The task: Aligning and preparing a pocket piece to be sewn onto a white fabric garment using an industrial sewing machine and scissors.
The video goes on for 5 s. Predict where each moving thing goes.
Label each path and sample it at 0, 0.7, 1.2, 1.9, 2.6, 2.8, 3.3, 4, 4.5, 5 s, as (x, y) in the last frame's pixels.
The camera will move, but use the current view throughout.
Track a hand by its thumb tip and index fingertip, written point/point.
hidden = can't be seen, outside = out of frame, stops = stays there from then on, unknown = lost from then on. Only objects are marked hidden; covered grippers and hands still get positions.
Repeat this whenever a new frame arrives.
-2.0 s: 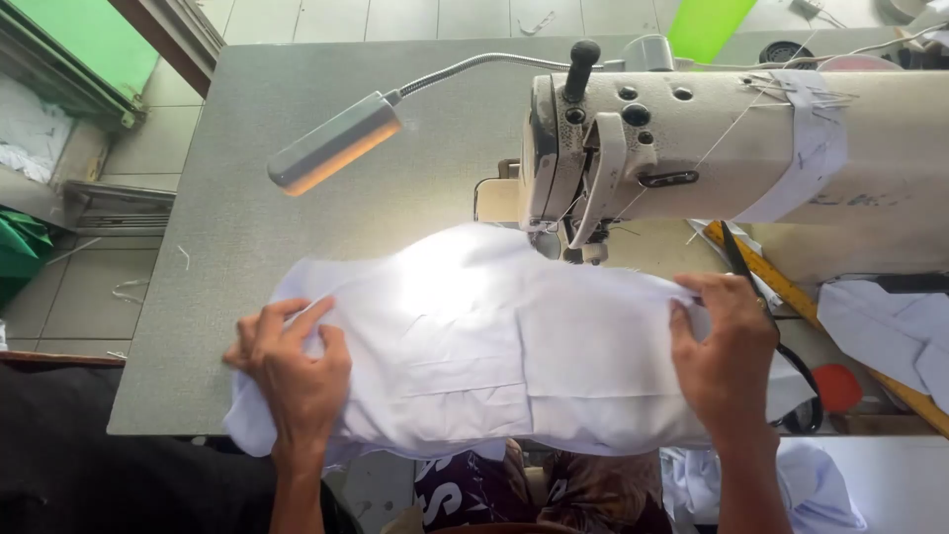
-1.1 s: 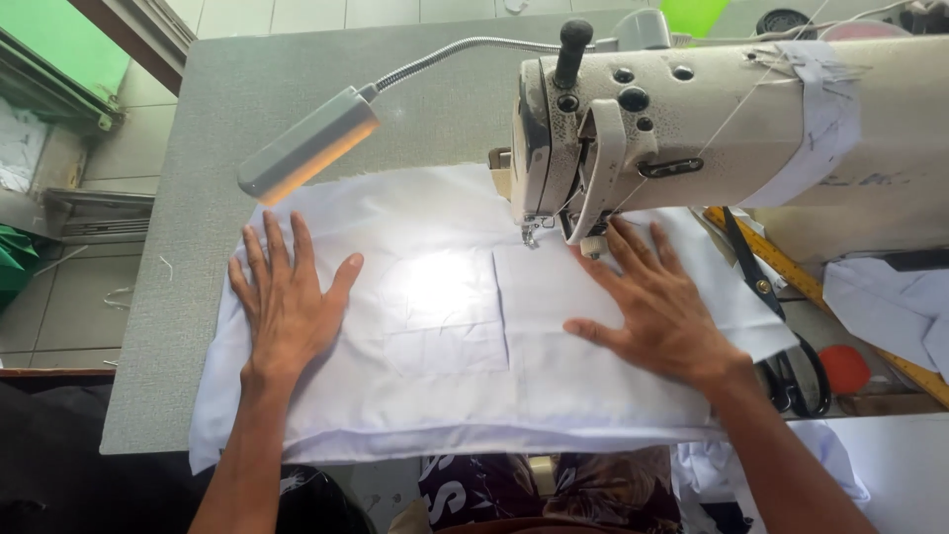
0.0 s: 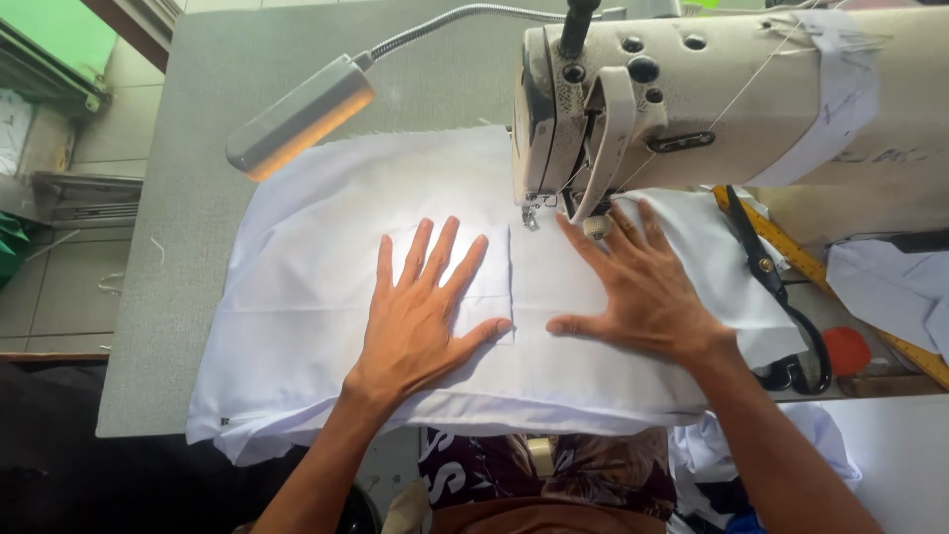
white garment panel with pocket: (497, 294) (491, 287) (493, 289) (487, 299) (487, 299) (487, 299) (487, 299) (487, 299) (483, 307) (485, 309)
white pocket flap piece: (884, 282) (884, 282) (884, 282) (884, 282) (913, 299) (899, 291) (830, 375) (568, 418) (550, 322) (557, 349)
left hand: (510, 321)/(486, 240) (506, 322)/(476, 239) (506, 323)/(474, 239) (540, 436)/(556, 380) (566, 486)/(582, 444) (576, 494)/(593, 451) (640, 470)/(644, 394) (545, 396)/(558, 387) (474, 266)/(480, 244) (503, 322)/(507, 277)
right hand: (536, 332)/(551, 219) (536, 348)/(554, 229) (541, 352)/(560, 233) outside (881, 342)/(915, 294) (868, 335)/(865, 308) (783, 354)/(791, 355) (587, 359)/(584, 338) (566, 257)/(566, 252) (587, 286)/(584, 284)

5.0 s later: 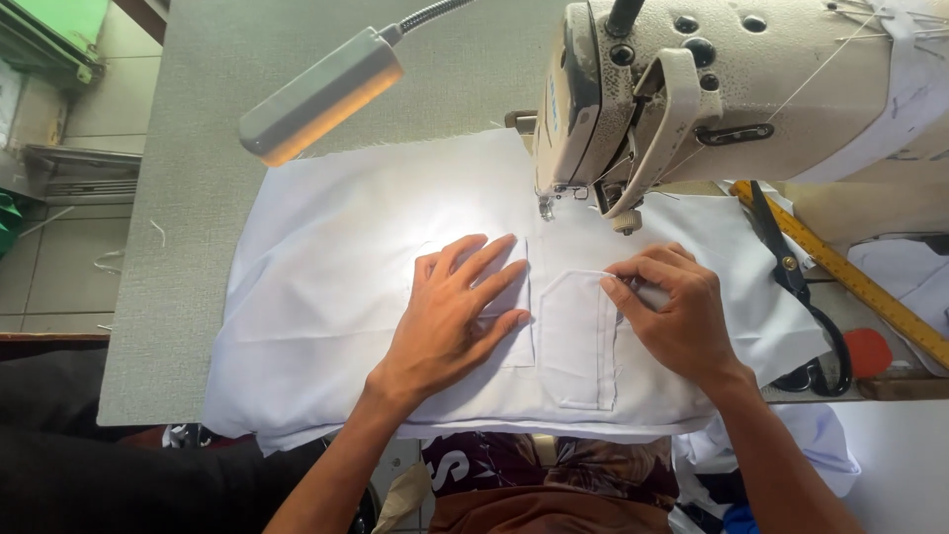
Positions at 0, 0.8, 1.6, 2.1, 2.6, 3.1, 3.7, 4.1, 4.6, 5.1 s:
white pocket flap piece: (578, 340) (545, 311) (626, 315) (562, 288) (566, 294) (586, 302) (568, 304) (571, 298) stops
left hand: (524, 311)/(529, 265) (529, 315)/(528, 251) (516, 295)/(520, 252) (506, 300)/(521, 260) (515, 302)/(522, 261) (513, 301)/(521, 261) (532, 310)/(531, 250) (546, 326)/(544, 262) stops
right hand: (611, 276)/(607, 273) (559, 248)/(559, 243) (625, 260)/(618, 252) (612, 289)/(611, 280) (579, 262)/(603, 250) (613, 261)/(621, 245) (577, 250)/(580, 247) (580, 244)/(581, 241) stops

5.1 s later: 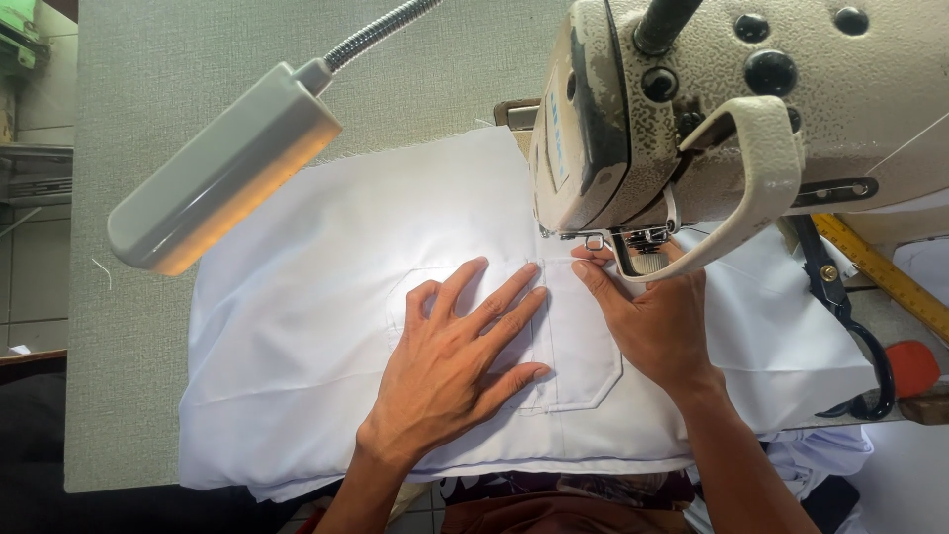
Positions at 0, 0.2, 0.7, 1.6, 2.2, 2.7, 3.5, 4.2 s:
right hand: (583, 260)/(584, 263) (581, 260)/(586, 263) (581, 266)/(579, 259) (578, 252)/(611, 292) (577, 255)/(578, 245) (577, 257)/(578, 245) (570, 264)/(570, 250) (555, 360)/(553, 289)

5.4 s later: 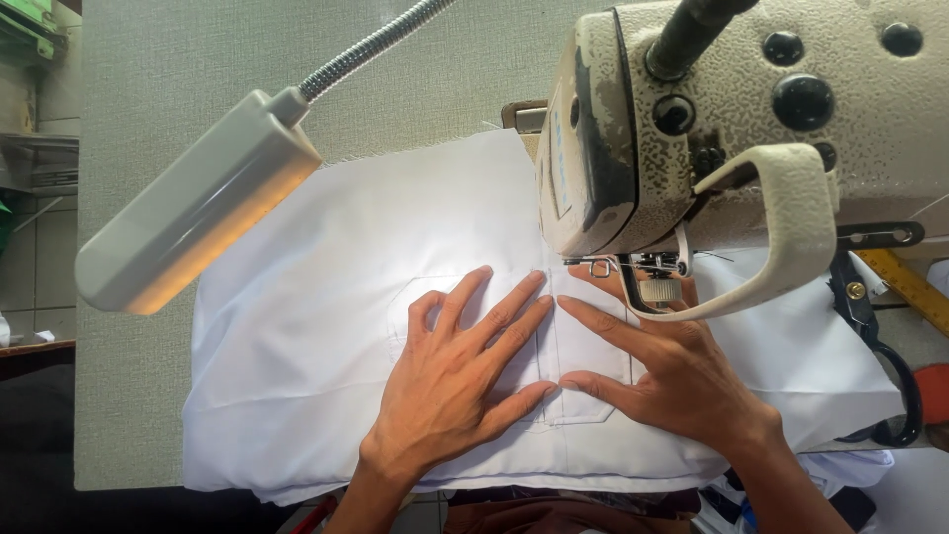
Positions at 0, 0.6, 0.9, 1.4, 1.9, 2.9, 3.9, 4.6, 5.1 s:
white pocket flap piece: (586, 349) (583, 349) (586, 348) (584, 346) (588, 324) (588, 324) (581, 328) (581, 325) (588, 322)
left hand: (555, 387)/(549, 299) (551, 386)/(548, 298) (551, 388)/(549, 299) (550, 383)/(548, 295) (553, 360)/(549, 270) (556, 364)/(552, 275) (550, 365)/(544, 277) (552, 362)/(547, 276) (555, 360)/(550, 272)
right hand: (565, 375)/(564, 299) (567, 380)/(558, 306) (568, 378)/(558, 307) (567, 375)/(557, 304) (575, 352)/(563, 279) (571, 239)/(592, 237) (578, 245)/(573, 257) (564, 222)/(579, 176) (572, 239)/(588, 199)

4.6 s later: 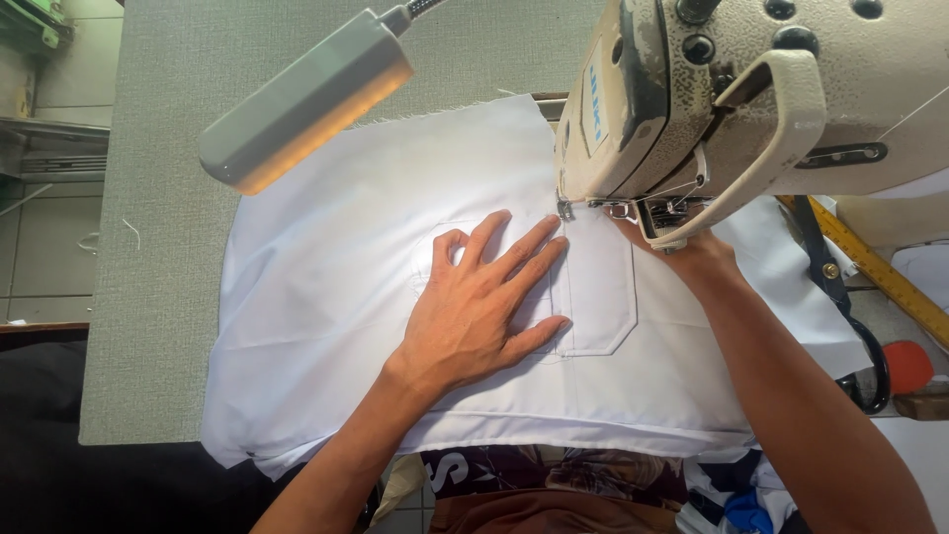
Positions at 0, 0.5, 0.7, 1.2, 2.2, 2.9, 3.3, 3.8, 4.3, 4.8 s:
right hand: (577, 199)/(591, 157) (584, 215)/(599, 178) (588, 225)/(605, 191) (580, 286)/(582, 229) (578, 282)/(584, 226) (577, 286)/(582, 228) (583, 305)/(583, 224) stops

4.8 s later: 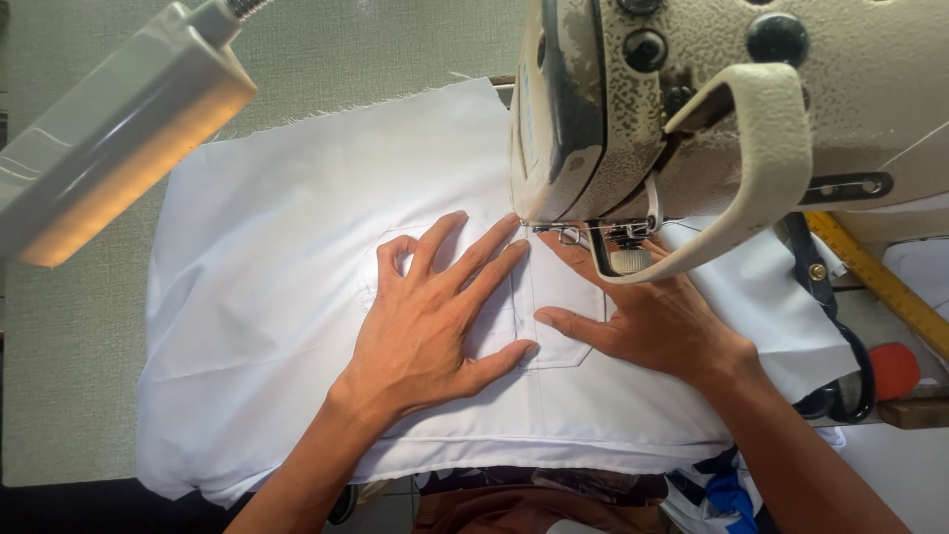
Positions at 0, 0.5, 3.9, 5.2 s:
right hand: (545, 315)/(547, 230) (547, 322)/(546, 233) (944, 337)/(944, 334) (562, 352)/(553, 324)

